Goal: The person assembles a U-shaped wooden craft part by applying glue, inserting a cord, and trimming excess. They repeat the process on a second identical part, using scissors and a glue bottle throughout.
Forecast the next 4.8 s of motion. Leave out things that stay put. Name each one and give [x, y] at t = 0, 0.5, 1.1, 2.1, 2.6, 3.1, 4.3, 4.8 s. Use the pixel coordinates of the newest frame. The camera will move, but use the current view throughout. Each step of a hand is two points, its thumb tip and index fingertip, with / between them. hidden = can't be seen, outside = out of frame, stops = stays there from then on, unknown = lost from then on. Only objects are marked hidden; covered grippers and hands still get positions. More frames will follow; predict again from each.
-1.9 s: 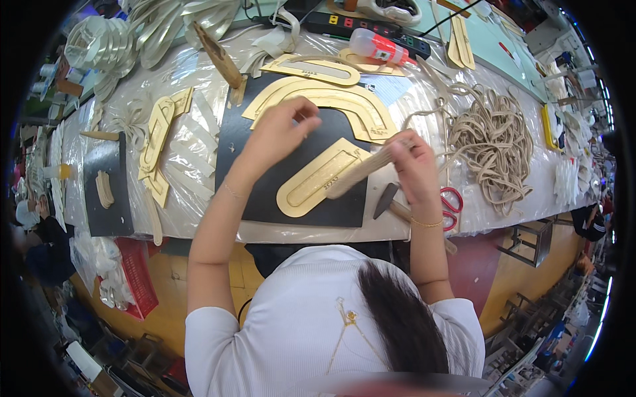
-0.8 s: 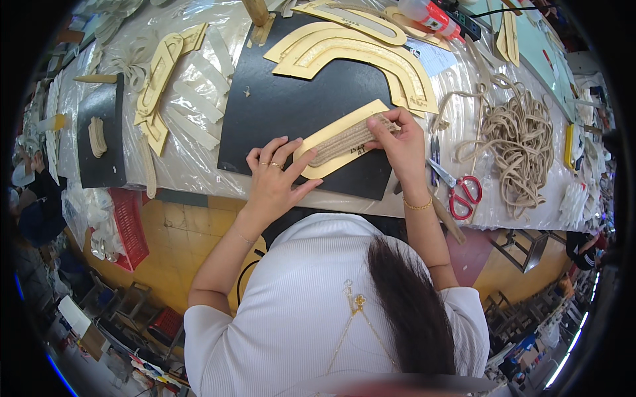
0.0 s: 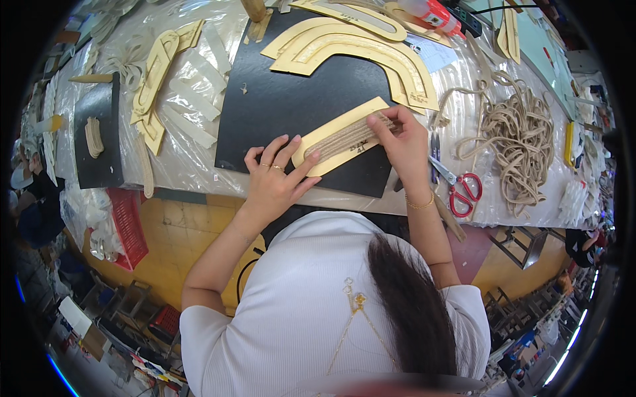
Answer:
folded beige cord bundle: [344, 138] [346, 138] [348, 137] [359, 137] [340, 136] stops
left hand: [313, 179]/[317, 154] [312, 180]/[317, 155] [317, 182]/[318, 156] [354, 167]/[353, 128] [299, 165]/[306, 140] [307, 170]/[310, 144] unknown
right hand: [369, 118]/[377, 120] [367, 121]/[381, 118] [374, 122]/[390, 116] [383, 157]/[377, 129] [346, 176]/[339, 141] [401, 124]/[404, 114] [386, 140]/[391, 132] [386, 139]/[392, 133]

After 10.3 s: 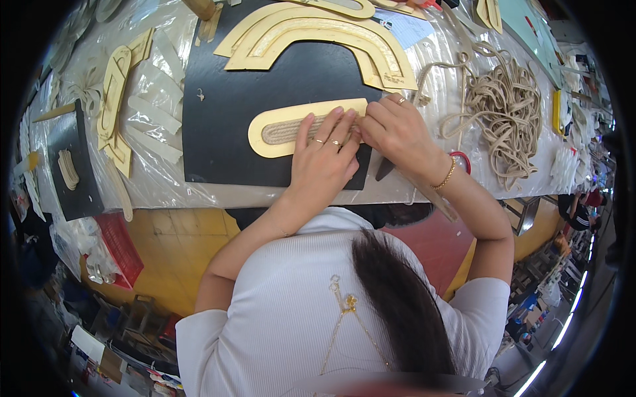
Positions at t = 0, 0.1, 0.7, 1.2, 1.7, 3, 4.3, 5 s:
folded beige cord bundle: [311, 128] [310, 129] [313, 130] [309, 131] [305, 131] [271, 138] [305, 129] [308, 127]
short beige cord piece: hidden hidden hidden hidden hidden hidden [162, 122] [175, 126]
left hand: [348, 157]/[356, 135] [348, 155]/[356, 137] [348, 159]/[357, 131] [337, 163]/[345, 133] [324, 164]/[334, 137] [329, 136]/[329, 128] [214, 139]/[200, 119] [267, 156]/[261, 126]
right hand: [365, 133]/[368, 123] [364, 133]/[367, 121] [363, 120]/[367, 113] [346, 129]/[358, 124] [342, 126]/[351, 124] [326, 163]/[334, 116] [321, 171]/[330, 122] [291, 183]/[286, 134]

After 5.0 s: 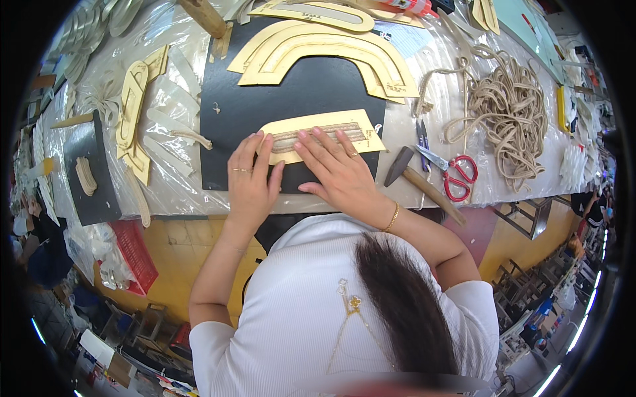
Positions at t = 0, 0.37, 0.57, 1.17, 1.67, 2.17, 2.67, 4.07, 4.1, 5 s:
yellow U-slot template: [318, 137] [313, 138] [311, 139] [333, 130] [334, 142] [334, 142] [328, 142] [304, 140] [305, 140] [310, 143]
folded beige cord bundle: [318, 137] [312, 139] [311, 138] [343, 120] [328, 146] [328, 146] [323, 145] [303, 142] [303, 142] [296, 140]
short beige cord piece: [192, 137] [192, 137] [192, 137] [200, 142] [267, 103] [365, 77] [348, 110] [298, 143] [298, 143] [287, 143]
pale translucent backing strip: [173, 124] [173, 124] [173, 124] [173, 124] [235, 130] [193, 121] stops
left hand: [280, 166]/[273, 137] [274, 166]/[275, 142] [280, 169]/[276, 143] [311, 185]/[303, 165] [248, 140]/[226, 127] [190, 138]/[181, 126] [313, 175]/[303, 144] [277, 158]/[273, 148] [277, 158]/[273, 148] [277, 151]/[274, 138]
right hand: [304, 191]/[297, 145] [326, 180]/[335, 129] [332, 172]/[335, 126] [217, 147]/[203, 138] [285, 97]/[271, 88] [368, 70]/[354, 56] [332, 124]/[335, 96] [296, 149]/[297, 138] stops

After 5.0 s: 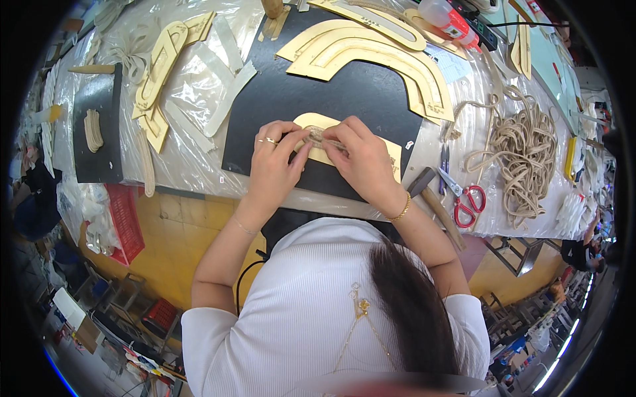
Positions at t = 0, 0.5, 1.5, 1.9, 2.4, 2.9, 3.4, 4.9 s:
yellow U-slot template: [346, 145] [345, 144] [347, 148] [333, 149] [332, 134] stops
folded beige cord bundle: [326, 139] [321, 138] [313, 137] [382, 125] [487, 135] stops
pale translucent backing strip: hidden hidden hidden [510, 80] [510, 80] [511, 69] [414, 123] [397, 8]
left hand: [306, 146]/[306, 132] [304, 151]/[306, 140] [307, 147]/[298, 128] [322, 166]/[325, 135] [320, 154]/[316, 128] [325, 154]/[327, 129] [394, 130]/[397, 108] [294, 99]/[284, 58]
right hand: [325, 145]/[328, 138] [324, 146]/[322, 137] [324, 154]/[328, 131] [387, 132]/[393, 123] [503, 118]/[520, 118] [508, 76]/[513, 71] [431, 144]/[429, 111] unknown

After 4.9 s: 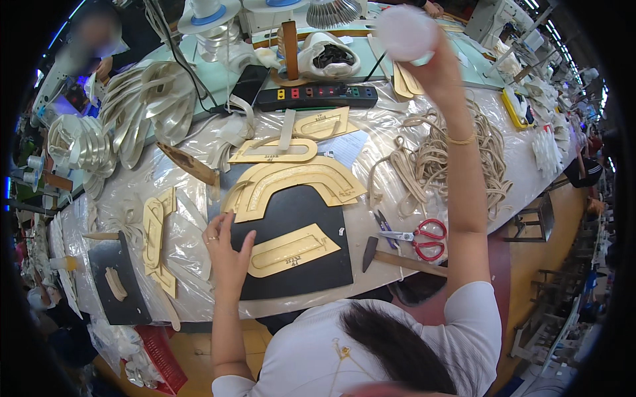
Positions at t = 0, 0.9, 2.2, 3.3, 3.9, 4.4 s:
yellow U-slot template: [289, 250] [294, 251] [292, 254] [306, 251] stops
glue bottle with red label: [409, 38] [355, 224] [300, 204] [470, 217] [457, 232] [457, 232]
pale translucent backing strip: hidden hidden hidden hidden [312, 236] [308, 222]
pale translucent backing strip: hidden hidden hidden hidden [360, 243] [311, 223]
left hand: [250, 237]/[229, 212] [277, 279]/[250, 249] [279, 279]/[250, 250] [196, 178]/[197, 170] [307, 224]/[298, 199] [307, 228]/[295, 205]
right hand: [394, 55]/[410, 26] [361, 241]/[356, 198] [327, 192]/[307, 182] [457, 219]/[474, 190] [355, 219]/[356, 211] [315, 228]/[317, 222]

